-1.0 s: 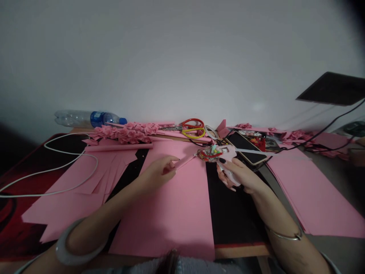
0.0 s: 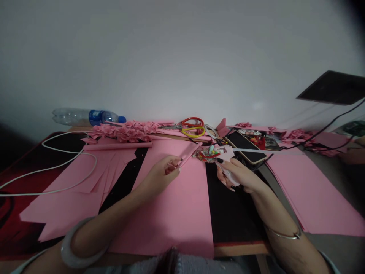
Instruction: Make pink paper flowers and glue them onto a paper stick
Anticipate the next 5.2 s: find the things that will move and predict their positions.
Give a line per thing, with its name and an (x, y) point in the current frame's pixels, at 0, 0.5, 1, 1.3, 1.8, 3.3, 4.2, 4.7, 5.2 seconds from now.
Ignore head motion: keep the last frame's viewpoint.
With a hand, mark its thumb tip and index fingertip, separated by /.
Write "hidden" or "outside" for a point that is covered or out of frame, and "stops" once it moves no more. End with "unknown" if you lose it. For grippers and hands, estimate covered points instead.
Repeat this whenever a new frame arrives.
pale pink hot glue gun: (221, 155) (221, 154) (222, 154) (224, 152) (221, 155) (229, 147) (229, 169) (246, 179) (246, 179)
folded pink paper strip: (184, 161) (184, 161) (183, 161) (184, 161) (184, 161) (183, 158) (181, 161) (186, 170) (185, 172)
left hand: (180, 169)/(181, 164) (181, 170)/(182, 165) (181, 170)/(182, 165) (181, 169)/(182, 165) (181, 169)/(182, 165) (177, 166)/(180, 161) (168, 164)/(174, 161) unknown
right hand: (216, 160)/(221, 174) (216, 160)/(221, 174) (216, 159)/(221, 172) (219, 158)/(220, 169) (216, 162)/(217, 173) (222, 152)/(219, 162) (241, 177)/(234, 164) (198, 173)/(196, 168) (196, 172)/(197, 175)

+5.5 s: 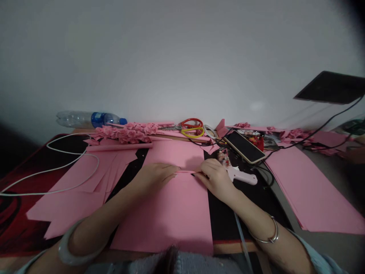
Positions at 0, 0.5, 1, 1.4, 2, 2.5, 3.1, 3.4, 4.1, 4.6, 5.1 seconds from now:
folded pink paper strip: (185, 172) (185, 172) (186, 161) (186, 160) (187, 163) (187, 163) (188, 166) (188, 165) (188, 164) (188, 168) (195, 160)
left hand: (175, 173)/(180, 171) (175, 173)/(178, 171) (166, 160)/(167, 161) (164, 159)/(164, 159) (169, 163)/(169, 166) (168, 164)/(169, 162) (169, 166)/(171, 167) (169, 166)/(171, 167) (171, 165)/(170, 168) (173, 167)/(166, 174) (175, 165)/(177, 165)
right hand: (194, 172)/(196, 175) (196, 171)/(198, 176) (204, 163)/(205, 165) (206, 162)/(206, 165) (203, 165)/(205, 169) (206, 164)/(211, 165) (207, 167)/(208, 173) (206, 167)/(208, 174) (206, 166)/(204, 169) (204, 169)/(203, 173) (209, 163)/(213, 150)

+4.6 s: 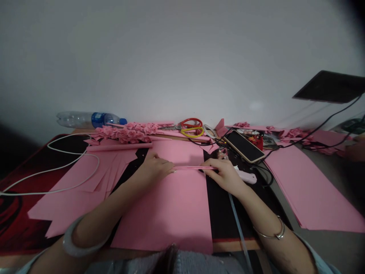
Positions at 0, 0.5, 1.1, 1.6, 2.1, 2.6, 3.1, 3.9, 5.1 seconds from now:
folded pink paper strip: (188, 167) (195, 159) (196, 168) (191, 176) (188, 177) (187, 178) (186, 177) (187, 175) (188, 171)
left hand: (173, 166)/(166, 173) (175, 164)/(177, 164) (190, 179)/(186, 188) (189, 182)/(189, 177) (186, 182)/(190, 154) (186, 183)/(192, 157) (185, 182)/(195, 160) (183, 180)/(187, 153) (188, 172)/(192, 154)
right hand: (203, 167)/(203, 172) (208, 162)/(212, 149) (197, 172)/(196, 169) (193, 177)/(196, 174) (191, 177)/(188, 174) (188, 178)/(183, 173) (189, 178)/(179, 167) (191, 176)/(180, 159) (189, 169)/(184, 151)

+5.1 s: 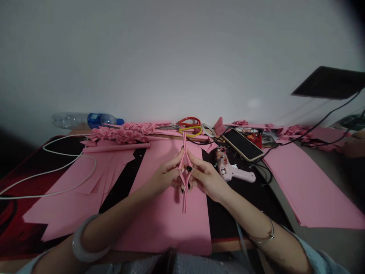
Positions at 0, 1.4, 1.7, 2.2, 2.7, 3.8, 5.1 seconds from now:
left hand: (186, 172)/(189, 154) (186, 164)/(187, 179) (186, 160)/(183, 177) (186, 164)/(183, 176) (184, 161)/(183, 171) (183, 159)/(178, 173) (180, 157)/(180, 167)
right hand: (187, 169)/(182, 151) (188, 167)/(193, 179) (190, 166)/(193, 177) (188, 165)/(199, 178) (187, 167)/(187, 169) (186, 173)/(186, 172) (186, 172)/(189, 173)

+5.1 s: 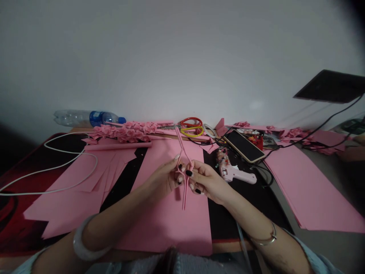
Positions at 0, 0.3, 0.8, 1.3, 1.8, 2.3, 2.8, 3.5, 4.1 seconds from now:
folded pink paper strip: (185, 167) (187, 166) (190, 173) (190, 173) (191, 164) (197, 156) (186, 167) (182, 182) (184, 184)
left hand: (182, 157)/(182, 167) (182, 158)/(186, 166) (190, 163)/(187, 177) (189, 166)/(186, 180) (188, 163)/(187, 165) (179, 165)/(181, 168) (166, 167)/(166, 171) (167, 184)/(170, 188) (183, 180)/(181, 181)
right hand: (188, 172)/(191, 173) (189, 170)/(191, 172) (194, 161)/(196, 174) (195, 161)/(200, 176) (197, 161)/(195, 163) (209, 152)/(209, 151) (203, 171)/(198, 167) (203, 183)/(199, 188) (191, 187)/(190, 191)

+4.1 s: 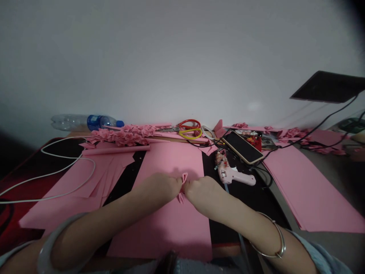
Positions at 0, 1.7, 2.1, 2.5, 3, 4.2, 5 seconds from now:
folded pink paper strip: (183, 187) (182, 172) (185, 164) (188, 157) (189, 157) (180, 161) (184, 183)
rolled pink paper stick: (116, 150) (116, 150) (115, 149) (124, 144) (130, 146) (143, 153) (176, 168)
right hand: (190, 190)/(189, 194) (187, 180)/(185, 168) (202, 172)/(192, 159) (202, 165)/(195, 149) (203, 164)/(195, 146) (188, 168)/(185, 172) (184, 177)/(187, 187)

